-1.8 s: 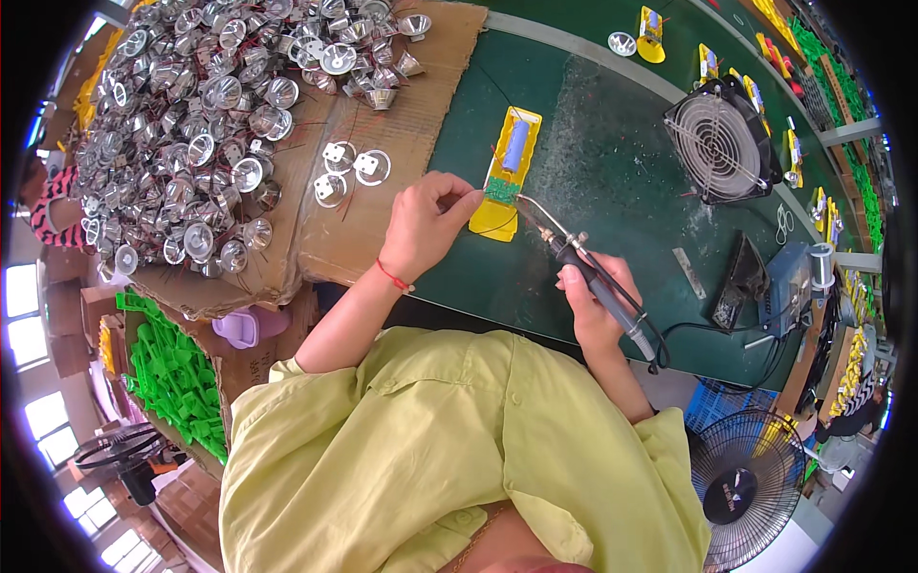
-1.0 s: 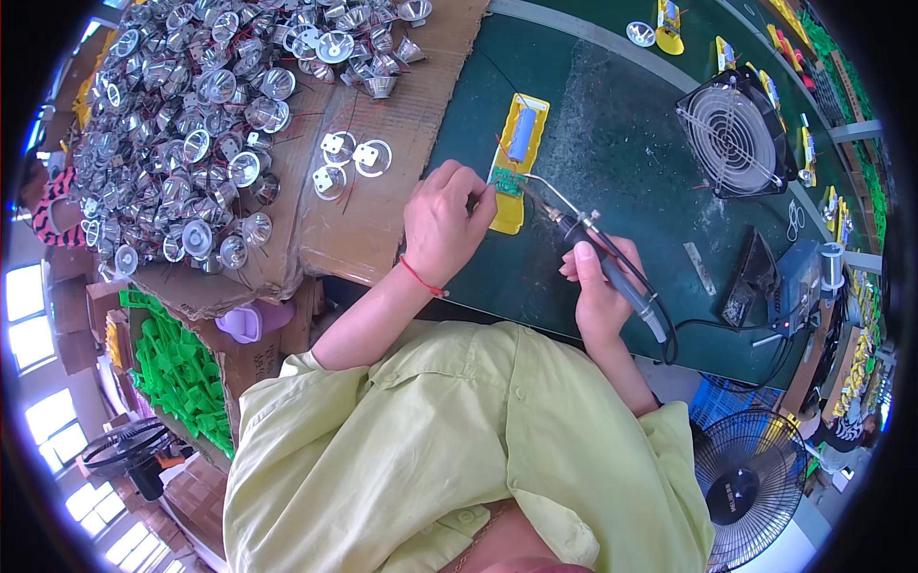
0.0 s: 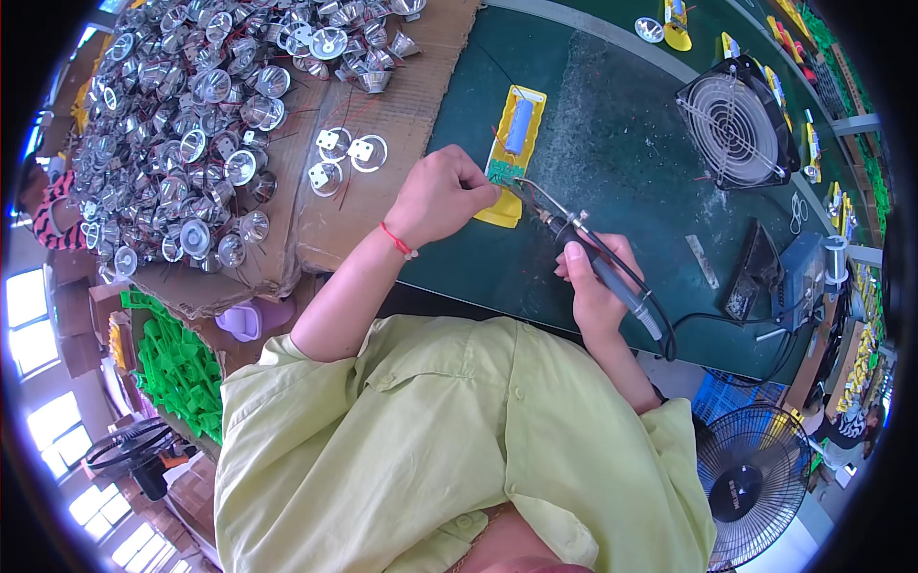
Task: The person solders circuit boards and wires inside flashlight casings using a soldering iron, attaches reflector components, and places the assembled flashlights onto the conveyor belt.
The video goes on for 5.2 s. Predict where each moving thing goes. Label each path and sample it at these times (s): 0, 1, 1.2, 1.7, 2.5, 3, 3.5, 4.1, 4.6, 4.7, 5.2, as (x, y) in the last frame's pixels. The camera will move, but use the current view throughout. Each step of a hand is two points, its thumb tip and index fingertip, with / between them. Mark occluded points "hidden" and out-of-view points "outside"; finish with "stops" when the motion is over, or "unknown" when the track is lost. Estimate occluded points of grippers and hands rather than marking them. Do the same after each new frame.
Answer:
soldering iron: (588, 255) (636, 247) (626, 253) (635, 244) (633, 247) (635, 249) (639, 242) (640, 238) (600, 253) stops
yellow flashlight casing: (511, 155) (532, 130) (603, 9) outside stops
yellow flashlight casing: hidden outside outside outside (546, 65) (520, 145) stops
silver reflector with wires: hidden (516, 214) (587, 41) (624, 11) stops
silver reflector with wires: (324, 178) (324, 178) (324, 178) (324, 178) (324, 178) (324, 178) (375, 185) (438, 196) hidden hidden hidden
left hand: (492, 192)/(478, 192) (489, 180)/(481, 185) (556, 20)/(536, 16) outside (530, 133)/(502, 94) (357, 216)/(331, 182) (386, 161)/(370, 160) (450, 166)/(449, 159) (488, 171)/(477, 172) (495, 174)/(484, 173) (499, 176)/(487, 179)
right hand: (569, 247)/(582, 237) (625, 251)/(632, 245) (608, 247)/(615, 243) (617, 235)/(622, 232) (615, 234)/(620, 233) (615, 236)/(622, 232) (622, 233)/(628, 227) (633, 231)/(638, 227) (574, 243)/(589, 234) stops

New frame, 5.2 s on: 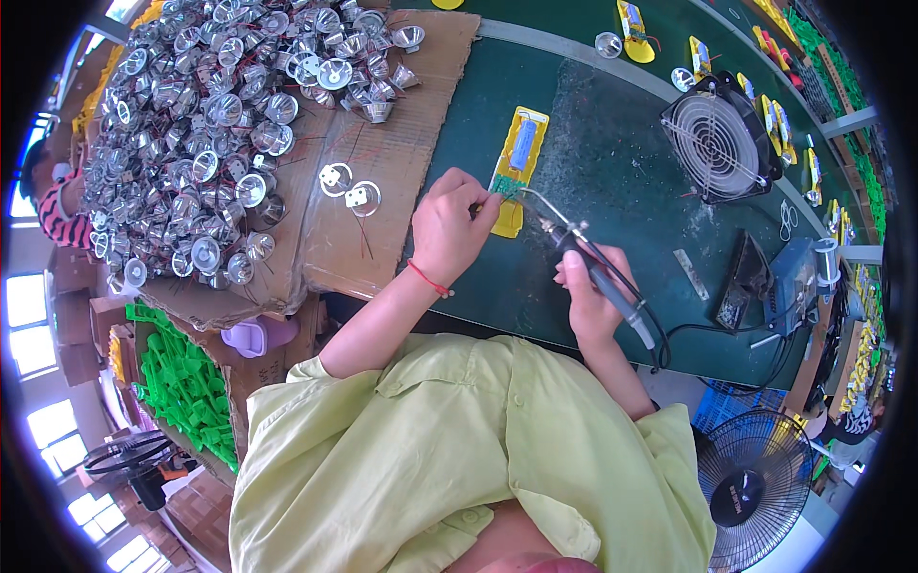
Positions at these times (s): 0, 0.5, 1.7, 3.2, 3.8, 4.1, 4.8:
soldering iron: (591, 266) (594, 263) (615, 261) (625, 252) stops
yellow flashlight casing: (515, 169) (515, 169) (522, 169) (645, 19) stops
yellow flashlight casing: outside outside outside (513, 97) (489, 181) (499, 190) (499, 190)
silver reflector with wires: hidden hidden (463, 243) (612, 34) stops
left hand: (494, 200)/(483, 203) (494, 198)/(482, 203) (482, 197)/(476, 205) (519, 86)/(487, 45) (514, 121)/(499, 107) (549, 104)/(528, 72) (546, 71)/(566, 63)
right hand: (569, 256)/(580, 249) (572, 255)/(584, 243) (601, 255)/(608, 252) (609, 240)/(613, 236) stops

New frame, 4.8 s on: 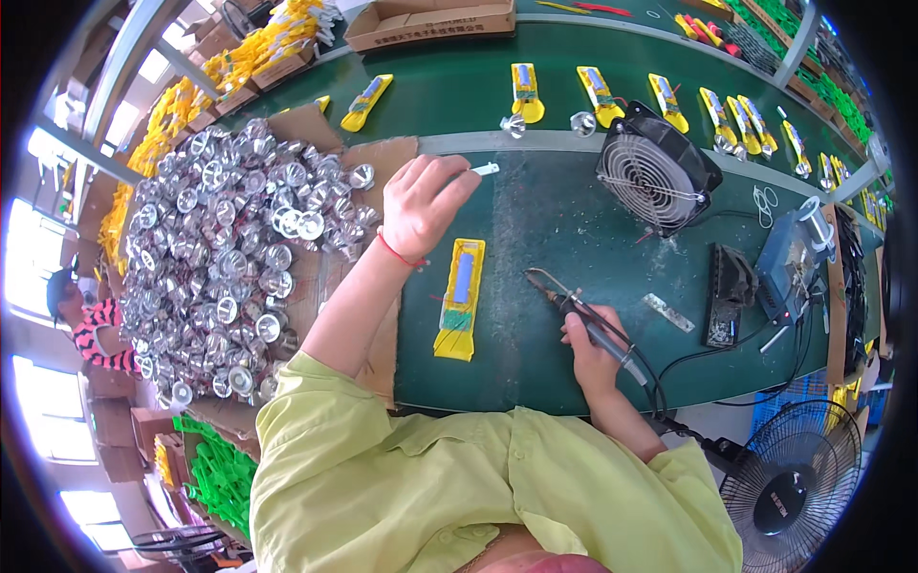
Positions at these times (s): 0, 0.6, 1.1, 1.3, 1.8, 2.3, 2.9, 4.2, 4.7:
soldering iron: (590, 322) (591, 314) (589, 319) (589, 319) (589, 320) (589, 314) (594, 311) (558, 350) (559, 356)
silver reflector with wires: (330, 313) (330, 313) (330, 313) (330, 313) (330, 313) (330, 313) hidden (447, 370) (448, 371)
small white plastic piece: (485, 169) (405, 195) (462, 240) (471, 238) (483, 245) (474, 241) (474, 241) hidden hidden
left hand: (460, 188)/(470, 177) (406, 210)/(402, 201) (451, 231)/(450, 229) (459, 230)/(456, 232) (477, 235)/(464, 240) (455, 333)/(442, 284) (348, 282)/(343, 278) (458, 329)/(452, 335) (468, 327)/(457, 329)
right hand: (569, 316)/(576, 311) (573, 312)/(580, 305) (571, 313)/(578, 306) (570, 314)/(578, 307) (570, 314)/(576, 307) (573, 311)/(581, 303) (580, 312)/(585, 305) (541, 350)/(550, 337) (537, 355)/(547, 342)

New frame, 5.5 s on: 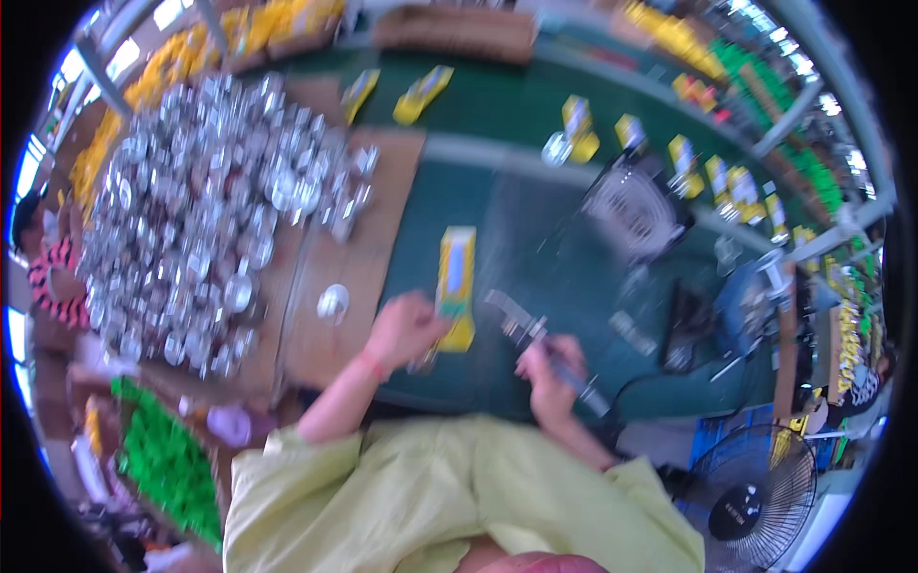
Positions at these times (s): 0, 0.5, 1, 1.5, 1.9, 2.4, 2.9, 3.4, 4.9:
soldering iron: (551, 355) (583, 345) (578, 346) stops
yellow flashlight casing: (456, 288) (459, 288) (436, 275) (434, 259) (431, 245) (440, 232) (444, 234) (446, 216) (531, 129)
yellow flashlight casing: (422, 93) (422, 93) (422, 93) (422, 93) (422, 93) (422, 93) (422, 93) (422, 93) (459, 231)
silver reflector with wires: (422, 360) (422, 358) (407, 353) (402, 335) (401, 320) (407, 302) (404, 306) (413, 283) (507, 152)
left hand: (450, 322)/(430, 327) (445, 272)/(423, 261) (453, 278)/(435, 249) (451, 259)/(439, 233) (446, 246)/(439, 222) (453, 230)/(445, 213) (447, 233)/(430, 211) (452, 211)/(442, 198) (440, 276)/(446, 225)
right hand: (535, 349)/(540, 347) (566, 338)/(571, 335) (563, 338)/(566, 334) (558, 340)/(562, 337) stops

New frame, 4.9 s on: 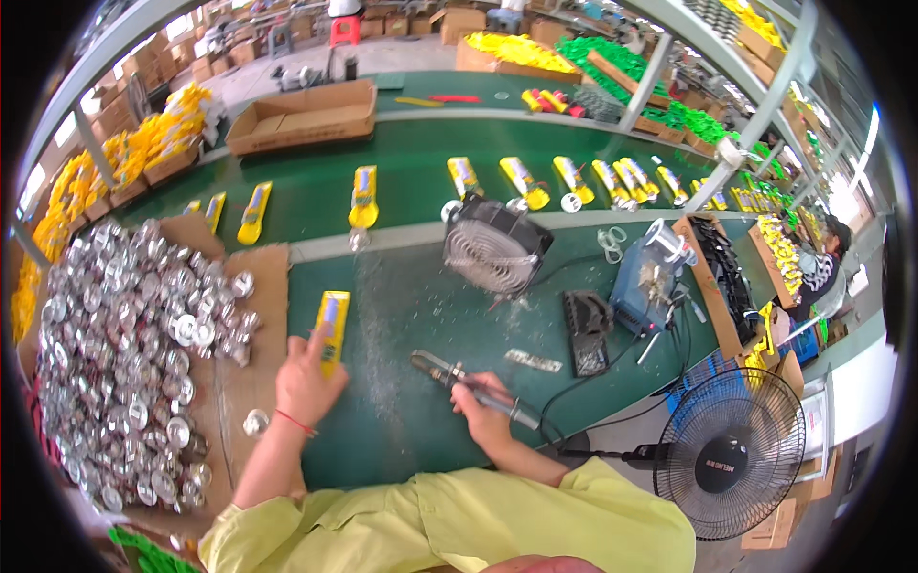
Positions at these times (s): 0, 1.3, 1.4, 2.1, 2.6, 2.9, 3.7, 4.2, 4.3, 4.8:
soldering iron: (478, 390) (477, 393) (471, 398) (433, 420) (439, 419) (441, 417) (437, 410) (466, 395) (473, 389) (465, 392)
yellow flashlight casing: (331, 329) (346, 380) (346, 380) (346, 380) (346, 380) (346, 380) (346, 380) (346, 380) (345, 382) (363, 207)
yellow flashlight casing: (255, 212) (255, 212) (255, 212) (255, 212) (255, 212) (255, 212) (255, 212) (255, 212) (255, 212) (290, 200)
silver reflector with wires: (255, 423) (320, 446) (325, 450) hidden hidden hidden hidden (331, 449) (342, 451) (364, 235)
left hand: (336, 370)/(325, 324) (318, 415)/(314, 410) (324, 418)/(320, 414) (344, 410)/(339, 414) (347, 409)/(341, 412) (347, 409)/(341, 412) (346, 404)/(340, 413) (333, 410)/(331, 418) (336, 410)/(336, 418) (305, 219)/(280, 211)
right hand: (457, 388)/(462, 384) (458, 393)/(464, 382) (451, 401)/(457, 388) (411, 424)/(419, 414) (420, 422)/(426, 410) (422, 421)/(429, 409) (417, 414)/(423, 403) (453, 397)/(458, 387) (458, 394)/(464, 384) (450, 394)/(457, 387)

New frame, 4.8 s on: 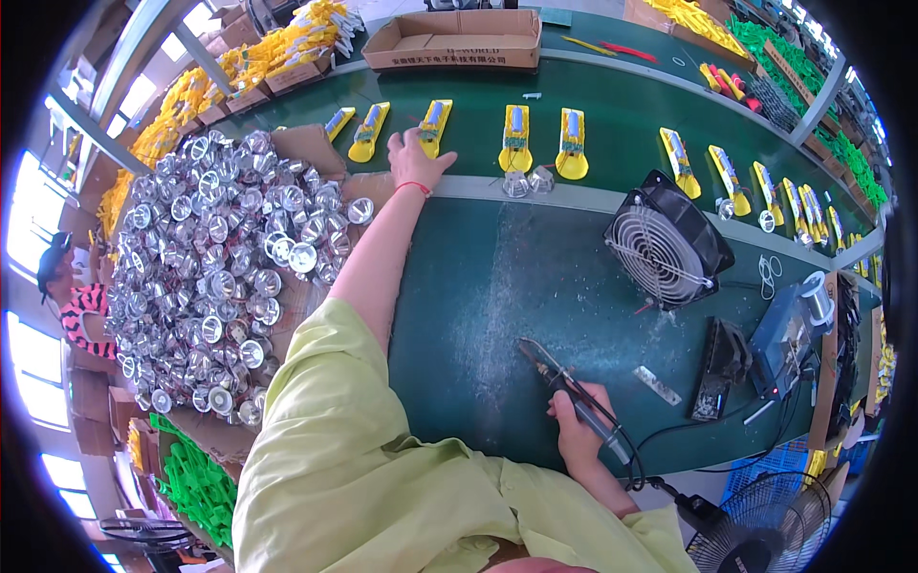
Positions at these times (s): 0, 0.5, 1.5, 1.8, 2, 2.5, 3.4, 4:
soldering iron: (577, 397) (587, 390) (543, 395) (540, 400) (540, 399) (555, 398) (558, 400) (547, 394)
yellow flashlight casing: (432, 129) (451, 292) (470, 314) stops
left hand: (448, 152)/(419, 138) (469, 353)/(467, 319) (439, 349)/(435, 349) (458, 359)/(450, 360) (461, 358)/(452, 357) (461, 355)/(452, 354) (444, 379)/(445, 368) (450, 354)/(447, 357)
right hand: (560, 395)/(570, 388) (573, 389)/(581, 381) (522, 390)/(534, 379) (517, 392)/(529, 383) (515, 391)/(527, 384) (534, 394)/(546, 384) (537, 397)/(551, 383) (523, 390)/(535, 381)

